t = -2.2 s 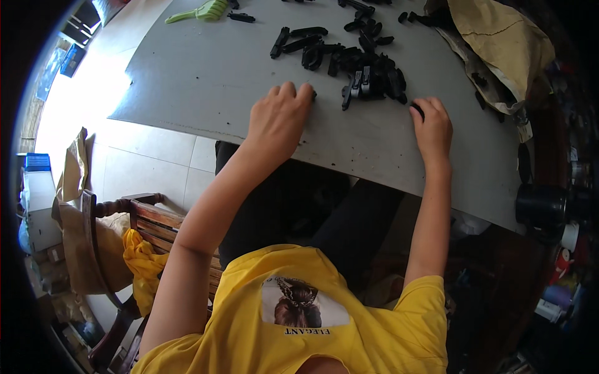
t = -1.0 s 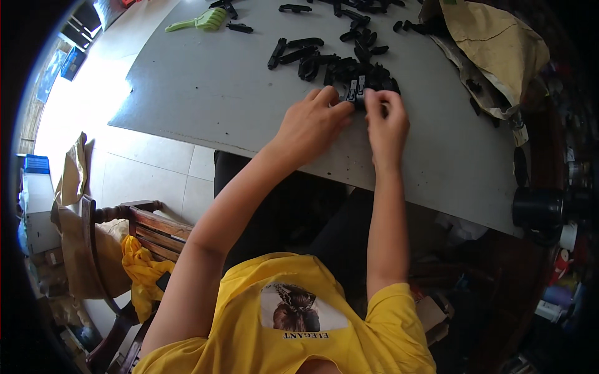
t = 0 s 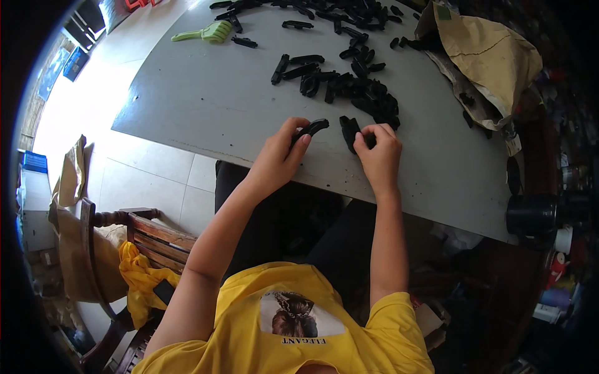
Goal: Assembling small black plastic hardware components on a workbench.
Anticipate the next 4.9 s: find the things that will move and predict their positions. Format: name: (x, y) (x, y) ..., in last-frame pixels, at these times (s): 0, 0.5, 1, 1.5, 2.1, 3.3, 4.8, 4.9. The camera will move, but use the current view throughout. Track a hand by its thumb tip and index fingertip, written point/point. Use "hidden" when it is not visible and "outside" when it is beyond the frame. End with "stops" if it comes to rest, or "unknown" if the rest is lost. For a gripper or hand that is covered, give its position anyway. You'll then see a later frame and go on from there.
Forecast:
long curved black plastic lever: (311, 129) (312, 134) (324, 134) (342, 144) (352, 180) hidden hidden hidden
short black plastic clip piece: (368, 139) (369, 142) (366, 145) (368, 162) (367, 187) hidden hidden hidden
short black plastic clip piece: hidden hidden hidden (365, 126) (365, 126) (365, 126) hidden (368, 143)
short black plastic clip piece: hidden hidden hidden hidden (353, 152) (363, 165) hidden hidden
left hand: (308, 136)/(308, 125) (311, 141)/(309, 129) (331, 145)/(322, 126) (343, 161)/(340, 137) (346, 194)/(355, 168) (325, 141)/(328, 133) (306, 126)/(309, 118) (314, 134)/(310, 129)
right hand: (358, 134)/(364, 132) (358, 137)/(365, 132) (362, 137)/(364, 129) (354, 159)/(357, 150) (357, 185)/(357, 166) (358, 163)/(362, 153) (364, 131)/(366, 123) (363, 145)/(366, 135)

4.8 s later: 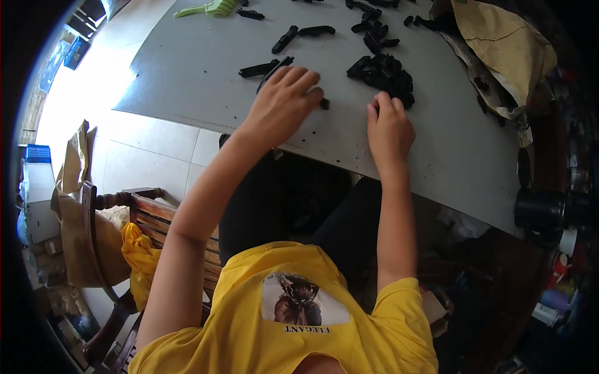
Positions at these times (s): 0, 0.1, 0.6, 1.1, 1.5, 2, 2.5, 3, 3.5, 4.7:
short black plastic clip piece: hidden (379, 119) (368, 156) (365, 166) hidden hidden hidden hidden hidden hidden
long curved black plastic lever: (322, 103) (327, 97) (352, 140) (359, 155) hidden hidden hidden hidden hidden hidden
long curved black plastic lever: hidden hidden hidden hidden hidden (324, 100) (356, 140) hidden hidden hidden
short black plastic clip piece: hidden hidden hidden hidden (410, 114) (384, 140) (376, 154) hidden hidden hidden
short black plastic clip piece: hidden hidden hidden hidden hidden hidden hidden (391, 123) (379, 100) (342, 182)
long curved black plastic lever: hidden hidden hidden hidden hidden hidden hidden hidden (338, 80) (321, 171)
left hand: (314, 99)/(317, 91) (321, 108)/(318, 102) (350, 151)/(349, 135) (348, 178)/(353, 151) (306, 76)/(288, 62) (305, 88)/(310, 83) (343, 155)/(346, 137) (341, 85)/(357, 76) (332, 80)/(339, 72) (305, 160)/(314, 144)
right hand: (374, 107)/(376, 99) (373, 121)/(377, 111) (362, 155)/(366, 145) (360, 161)/(373, 136) (397, 103)/(402, 103) (379, 133)/(383, 127) (369, 144)/(372, 130) (383, 109)/(389, 103) (382, 108)/(385, 90) (339, 184)/(341, 178)

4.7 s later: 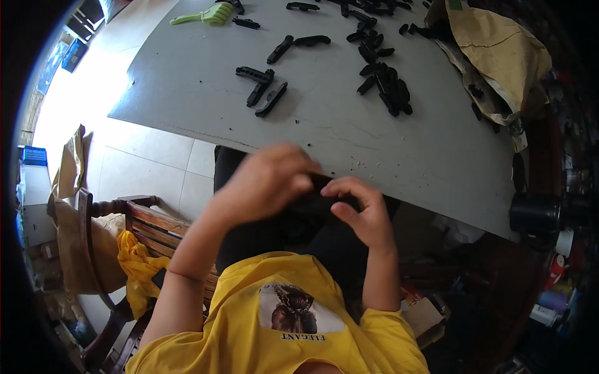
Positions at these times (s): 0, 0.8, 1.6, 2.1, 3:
long curved black plastic lever: (271, 100) (329, 143) hidden hidden hidden
long curved black plastic lever: (254, 75) (254, 75) (256, 82) (257, 87) (345, 170)
short black plastic clip piece: hidden hidden (395, 143) (376, 133) (368, 177)
left hand: (302, 173)/(312, 156) (328, 157)/(322, 138) (267, 97)/(275, 78) (254, 76)/(260, 71) (331, 184)/(343, 157)
right hand: (336, 196)/(338, 190) (341, 147)/(346, 149) (388, 131)/(396, 130) (371, 128)/(374, 122) (344, 171)/(359, 164)

